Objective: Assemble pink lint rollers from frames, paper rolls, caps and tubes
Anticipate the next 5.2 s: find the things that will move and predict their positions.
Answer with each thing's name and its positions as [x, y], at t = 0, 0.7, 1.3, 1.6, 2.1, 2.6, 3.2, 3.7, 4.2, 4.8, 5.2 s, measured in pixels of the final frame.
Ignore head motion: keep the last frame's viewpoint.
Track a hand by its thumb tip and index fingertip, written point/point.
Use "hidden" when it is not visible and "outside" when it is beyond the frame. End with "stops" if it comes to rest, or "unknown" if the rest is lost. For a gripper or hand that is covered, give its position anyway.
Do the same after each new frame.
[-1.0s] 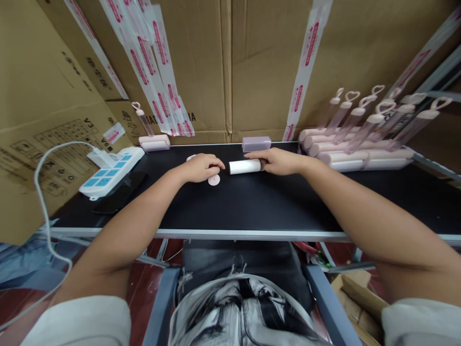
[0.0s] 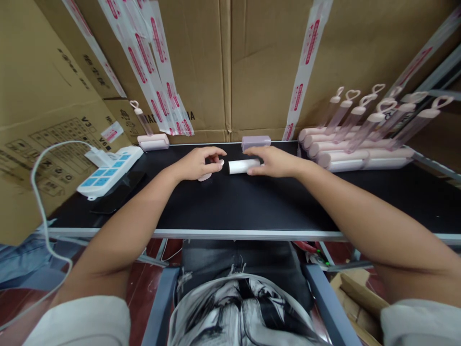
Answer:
white paper roll: [243, 166] [284, 136] [279, 137] [275, 135] stops
round pink end cap: [220, 163] [245, 172] [250, 160] stops
pink roller frame: [204, 177] [204, 177] [204, 177] [196, 169] [198, 166] [236, 164] [238, 163] [260, 146] [250, 150] stops
translucent pink handle tube: hidden [176, 176] [176, 177] [176, 178] [190, 169] [223, 165] [228, 164] [208, 144] [215, 147] [222, 152] [220, 151]
left hand: [222, 167]/[225, 157] [246, 173]/[236, 177] [219, 156]/[218, 158] [195, 173]/[186, 172] [192, 177]/[186, 173] [232, 177]/[218, 163] [239, 173]/[224, 171] [214, 152]/[203, 158] [219, 153]/[208, 161] [227, 159]/[213, 166] [224, 158]/[210, 164]
right hand: [249, 172]/[241, 158] [282, 135]/[287, 117] [282, 129]/[284, 116] [241, 183]/[244, 167] [241, 174]/[244, 157] [234, 162]/[226, 161] [236, 161]/[232, 162] [266, 148]/[254, 149] [259, 147]/[256, 147] [257, 149]/[255, 149] [261, 151]/[255, 150]

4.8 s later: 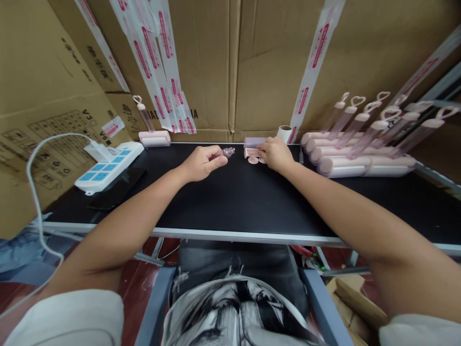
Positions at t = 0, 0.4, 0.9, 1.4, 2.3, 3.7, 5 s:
pink roller frame: [253, 152] [253, 151] [252, 152] [266, 150] stops
translucent pink handle tube: [226, 152] [224, 151] [225, 152] [225, 152] [240, 165] [287, 132] [268, 142]
pink heart-loop cap: hidden hidden hidden hidden [223, 161] [216, 158] [258, 152]
left hand: [231, 159]/[215, 165] [228, 157]/[213, 163] [229, 158]/[213, 164] [229, 160]/[215, 165] [224, 165]/[224, 163] [222, 158]/[213, 168] [253, 156]/[253, 154]
right hand: [259, 150]/[257, 150] [264, 153]/[257, 151] [261, 158]/[255, 152] [258, 164]/[254, 163] [244, 167]/[246, 168] [285, 139]/[287, 132] [266, 144]/[270, 138]

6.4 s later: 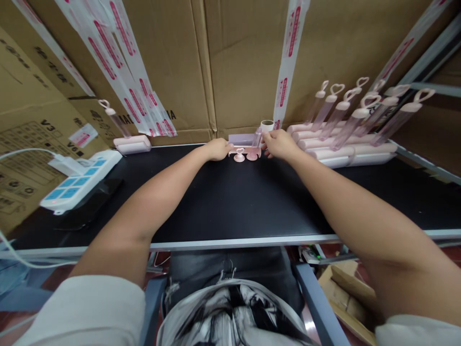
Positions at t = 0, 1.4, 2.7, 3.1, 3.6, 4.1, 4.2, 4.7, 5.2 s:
white paper roll: [133, 147] [146, 148] [165, 132] [174, 141] [248, 146] [253, 140] [254, 140] [260, 138] [229, 163]
pink roller frame: [131, 140] [146, 140] [150, 129] [159, 137] [231, 147] [235, 144] [234, 143] [242, 141] [214, 166]
translucent pink handle tube: [120, 125] [129, 124] [125, 123] [136, 128] [209, 147] [213, 152] [211, 150] [220, 149] [203, 179]
pink heart-loop cap: [107, 107] [118, 107] [83, 115] [98, 113] [180, 147] [190, 156] [189, 153] [176, 170] [171, 171]
translucent purple roller cover: [134, 149] [146, 150] [194, 149] [188, 150] [168, 152] stops
left hand: [233, 146]/[227, 156] [148, 127]/[144, 129] [101, 104]/[130, 112] [126, 111]/[152, 123] [187, 151]/[188, 133] [195, 156]/[193, 168] [193, 151]/[196, 167] [180, 177]/[170, 180] [192, 155]/[187, 148]
right hand: [260, 133]/[261, 144] [269, 113]/[262, 122] [198, 152]/[191, 142] [171, 157]/[171, 140] [236, 145]/[239, 139] [237, 143]/[245, 131] [236, 143]/[245, 128] [244, 141]/[253, 126] [221, 176]/[222, 156]

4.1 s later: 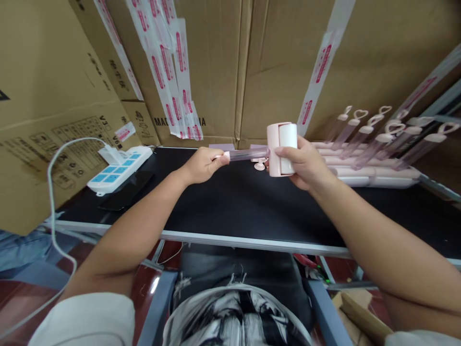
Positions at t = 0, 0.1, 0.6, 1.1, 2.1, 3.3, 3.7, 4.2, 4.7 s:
white paper roll: [287, 149] [289, 149] [291, 148] [256, 167] [247, 178] [254, 164] [252, 170] [251, 177] [247, 164]
pink roller frame: [274, 150] [274, 149] [277, 149] [246, 168] [239, 174] [230, 182] [232, 195] stops
translucent pink handle tube: [249, 155] [248, 154] [252, 153] [231, 179] [217, 195] [207, 193] [211, 194] stops
pink heart-loop cap: [224, 157] [224, 154] [201, 169] [199, 169] [193, 171] stops
round pink end cap: hidden hidden hidden hidden hidden [245, 160] [242, 166] [241, 173] [225, 160]
left hand: [231, 157]/[222, 168] [230, 152]/[225, 168] [205, 176]/[195, 177] [224, 156]/[218, 151] [244, 170]/[235, 166] [250, 206]/[248, 205] [243, 178]/[244, 162] [243, 186]/[242, 170] [234, 168]/[225, 155]
right hand: [270, 150]/[276, 141] [271, 150]/[277, 138] [274, 149]/[282, 137] [248, 178]/[250, 160] [234, 191]/[230, 172] [245, 176]/[244, 158] [245, 185]/[239, 168] [245, 192]/[237, 173] [269, 167]/[254, 154]

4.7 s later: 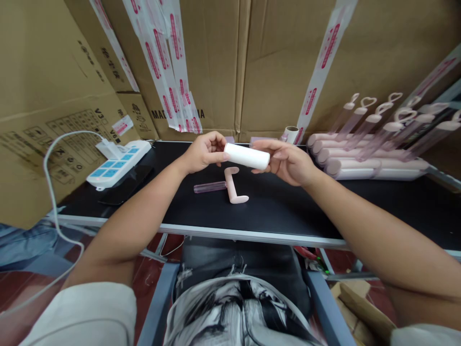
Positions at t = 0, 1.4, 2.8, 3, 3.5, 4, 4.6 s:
white paper roll: [247, 157] [248, 145] [270, 131] [254, 140] [197, 137] [200, 141] [199, 136]
pink heart-loop cap: [191, 165] [191, 165] [191, 165] [191, 165] [191, 165] [191, 165] [217, 158]
round pink end cap: [224, 153] hidden hidden [218, 165] stops
round pink end cap: [269, 162] hidden [229, 162] stops
translucent purple roller cover: [229, 140] [229, 140] [229, 140] [229, 140] [219, 144] stops
left hand: [234, 161]/[224, 148] [244, 152]/[245, 152] [226, 160]/[227, 149] [226, 147]/[230, 130] [200, 144]/[195, 123] [200, 148]/[194, 142] [218, 156]/[217, 159]
right hand: [269, 159]/[254, 146] [264, 154]/[257, 144] [272, 139]/[281, 117] [252, 141]/[262, 116] [228, 141]/[220, 136] [226, 150]/[222, 145] [232, 181]/[234, 175]

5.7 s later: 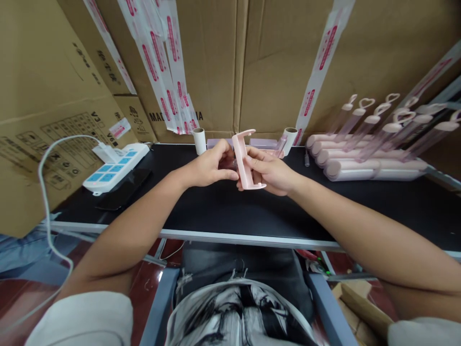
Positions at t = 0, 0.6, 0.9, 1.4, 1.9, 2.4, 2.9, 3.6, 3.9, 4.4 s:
pink roller frame: [243, 161] [245, 149] [236, 151] [219, 141] [221, 154] [224, 154] [222, 153] stops
translucent pink handle tube: [228, 163] [233, 145] [223, 148] [194, 133] [215, 160] [217, 159] [216, 159] [214, 156] [204, 144] [198, 146]
left hand: [243, 175]/[238, 158] [250, 152]/[239, 155] [239, 154]/[225, 161] [205, 142]/[192, 144] [218, 171]/[210, 164] [220, 169]/[211, 162] [221, 167]/[211, 161] [220, 159]/[209, 157] [208, 149]/[203, 147] [199, 146]/[194, 143]
right hand: [241, 157]/[239, 158] [241, 148]/[234, 149] [239, 151]/[230, 150] [229, 142]/[229, 143] [225, 154]/[227, 152] [234, 154]/[233, 155] [234, 159]/[227, 155] [229, 159]/[225, 158] [229, 158]/[224, 156] [235, 155]/[230, 153]

